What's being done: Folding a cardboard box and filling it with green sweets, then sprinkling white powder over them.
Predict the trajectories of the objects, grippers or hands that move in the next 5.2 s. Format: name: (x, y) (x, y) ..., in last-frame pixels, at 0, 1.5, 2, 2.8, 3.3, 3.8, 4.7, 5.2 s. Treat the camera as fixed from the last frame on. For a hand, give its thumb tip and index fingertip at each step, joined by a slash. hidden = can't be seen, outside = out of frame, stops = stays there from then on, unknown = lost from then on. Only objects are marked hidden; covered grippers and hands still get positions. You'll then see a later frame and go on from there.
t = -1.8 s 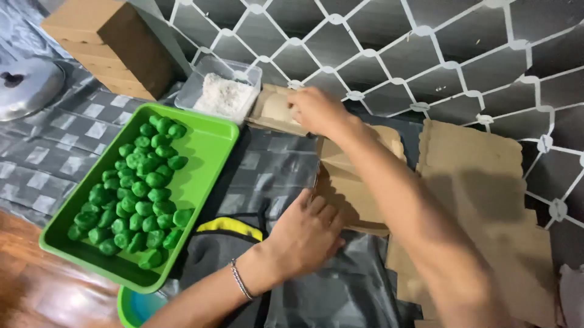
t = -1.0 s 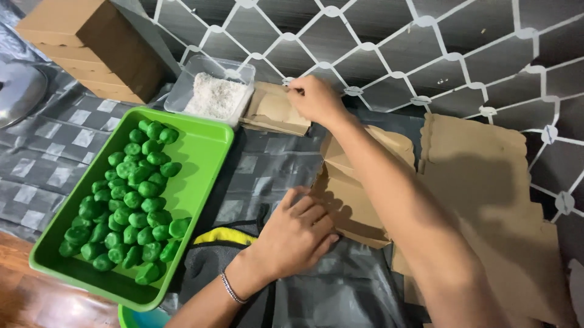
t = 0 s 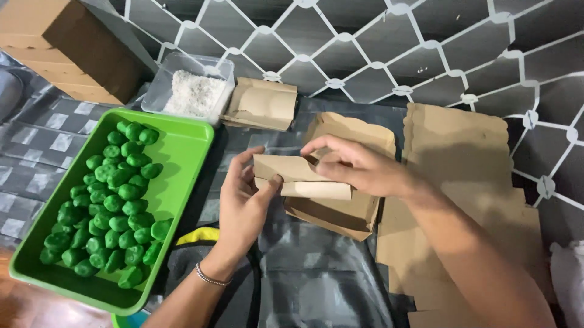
brown cardboard clamshell box: (341, 175) (332, 163) (331, 163) (327, 164) (321, 165) stops
brown paper liner sheet: (302, 177) (328, 184) (327, 187) (328, 187) (321, 189) (314, 197) stops
left hand: (277, 178)/(260, 147) (304, 206)/(312, 206) (305, 208)/(308, 212) (301, 209)/(308, 216) (310, 223)/(302, 220) (159, 213)/(150, 205) (110, 178)/(114, 180) (162, 175)/(149, 171)
right hand: (321, 167)/(307, 154) (322, 248)/(333, 211) (341, 227)/(340, 221) (334, 223)/(333, 217) (319, 241)/(333, 220) (185, 217)/(182, 213) (161, 181)/(141, 165) (174, 168)/(161, 151)

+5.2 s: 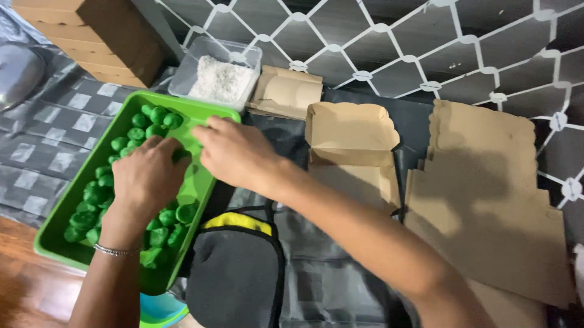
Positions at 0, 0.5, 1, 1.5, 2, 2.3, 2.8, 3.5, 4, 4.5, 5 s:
brown cardboard clamshell box: (352, 157) (352, 157) (352, 157) (352, 157) (352, 157) (352, 157) (349, 153) (343, 152) (344, 151) (340, 155) (339, 159)
round green sweet: (197, 146) (328, 172) (315, 167) (311, 166) stops
round green sweet: hidden hidden (186, 166) (187, 169) (214, 162) (283, 169) (339, 172) (328, 171) stops
left hand: (190, 158)/(177, 153) (168, 158)/(171, 173) (190, 177)/(182, 161) (189, 180)/(183, 162) (218, 174)/(211, 154) (286, 185)/(286, 152) (323, 180)/(320, 164) (306, 192)/(308, 168) (303, 191)/(307, 168) (302, 193)/(306, 158) (164, 155)/(166, 147)
right hand: (208, 150)/(194, 133) (331, 178)/(324, 167) (323, 176)/(320, 171) (322, 168)/(324, 169) (339, 191)/(331, 204) (331, 178)/(333, 178) (344, 178)/(336, 165) (336, 173)/(327, 159) (334, 173)/(332, 164) (331, 166)/(336, 173) (202, 169)/(188, 159)

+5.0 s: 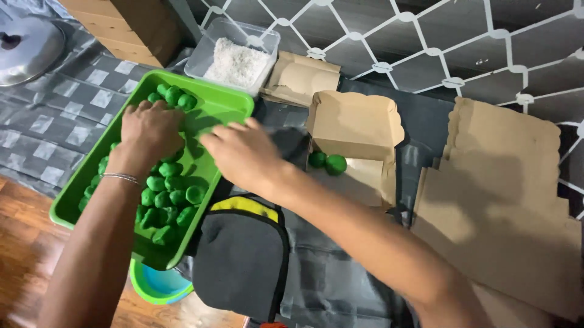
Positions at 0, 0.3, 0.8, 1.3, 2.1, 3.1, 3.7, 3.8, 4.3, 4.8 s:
round green sweet: hidden hidden (229, 119) (360, 168) (355, 164) hidden (360, 165) stops
left hand: (179, 136)/(181, 128) (176, 123)/(173, 120) (224, 107)/(231, 112) (346, 187)/(346, 176) (357, 201)/(328, 184) (266, 162)/(267, 143) (193, 107)/(189, 98) (192, 110)/(182, 96) (203, 105)/(204, 106) (304, 136)/(308, 119)
right hand: (215, 152)/(202, 140) (193, 142)/(182, 125) (234, 124)/(221, 105) (349, 177)/(354, 163) (364, 167)/(360, 169) (338, 145)/(333, 144) (202, 120)/(196, 113) (205, 125)/(198, 117) (210, 125)/(199, 106) (311, 139)/(303, 115)

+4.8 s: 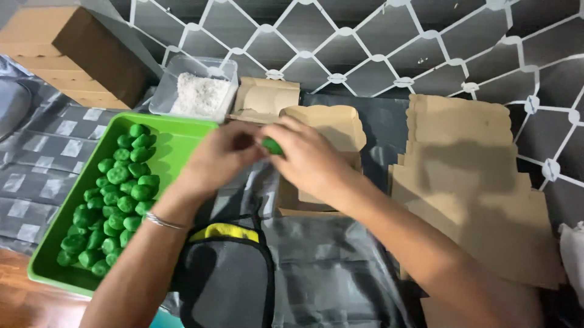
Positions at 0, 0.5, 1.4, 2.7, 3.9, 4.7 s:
round green sweet: (272, 146) (346, 172) hidden hidden (353, 180) (353, 180)
left hand: (266, 153)/(269, 137) (327, 178)/(334, 115) (327, 172)/(318, 132) (269, 176)/(262, 151) (159, 134)/(159, 135) (286, 192)/(285, 158)
right hand: (273, 156)/(261, 135) (357, 169)/(337, 163) (352, 164)/(347, 167) (318, 191)/(321, 190) (171, 145)/(146, 126) (310, 204)/(301, 188)

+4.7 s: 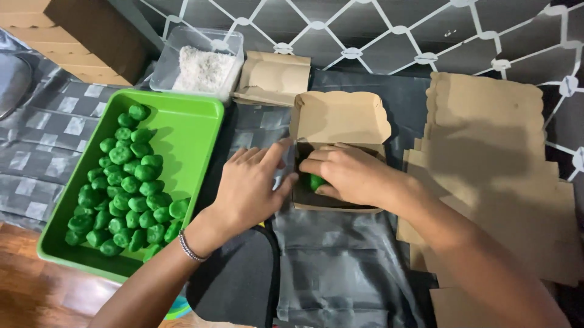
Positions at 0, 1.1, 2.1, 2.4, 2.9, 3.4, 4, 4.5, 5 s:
round green sweet: hidden hidden hidden (253, 133) (340, 174) (329, 182) (328, 184) stops
left hand: (291, 179)/(291, 143) (280, 178)/(283, 154) (193, 133)/(193, 133) (246, 131)/(252, 136) (324, 154)/(322, 109) (306, 181)/(322, 116) (303, 182)/(315, 123) (305, 181)/(314, 126) (308, 164)/(294, 133)
right hand: (316, 192)/(307, 175) (303, 185)/(308, 178) (203, 145)/(177, 110) (254, 148)/(242, 126) (331, 184)/(342, 172) (324, 191)/(323, 170) (328, 193)/(340, 181) (332, 189)/(339, 184) (326, 176)/(338, 187)

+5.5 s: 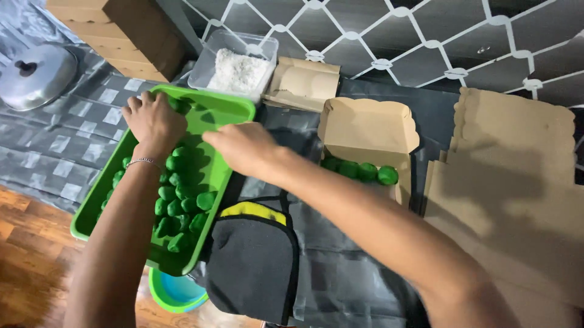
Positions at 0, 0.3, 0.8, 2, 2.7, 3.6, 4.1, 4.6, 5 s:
round green sweet: (202, 115) (219, 119) (251, 128) (370, 193) (373, 190) (368, 188) (368, 188) hidden hidden
round green sweet: hidden hidden hidden (175, 115) (175, 115) hidden hidden (321, 164) (398, 178)
left hand: (179, 113)/(164, 103) (172, 108)/(167, 102) (239, 127)/(252, 121) (349, 195)/(354, 124) (349, 185)/(352, 127) (148, 112)/(160, 112) (178, 105)/(170, 106) (316, 164)/(312, 120) (387, 169)/(370, 120)
right hand: (225, 149)/(211, 146) (220, 141)/(202, 134) (260, 139)/(249, 114) (371, 204)/(372, 187) (384, 179)/(388, 185) (215, 177)/(207, 181) (218, 171)/(203, 171) (320, 183)/(334, 159) (397, 188)/(402, 175)

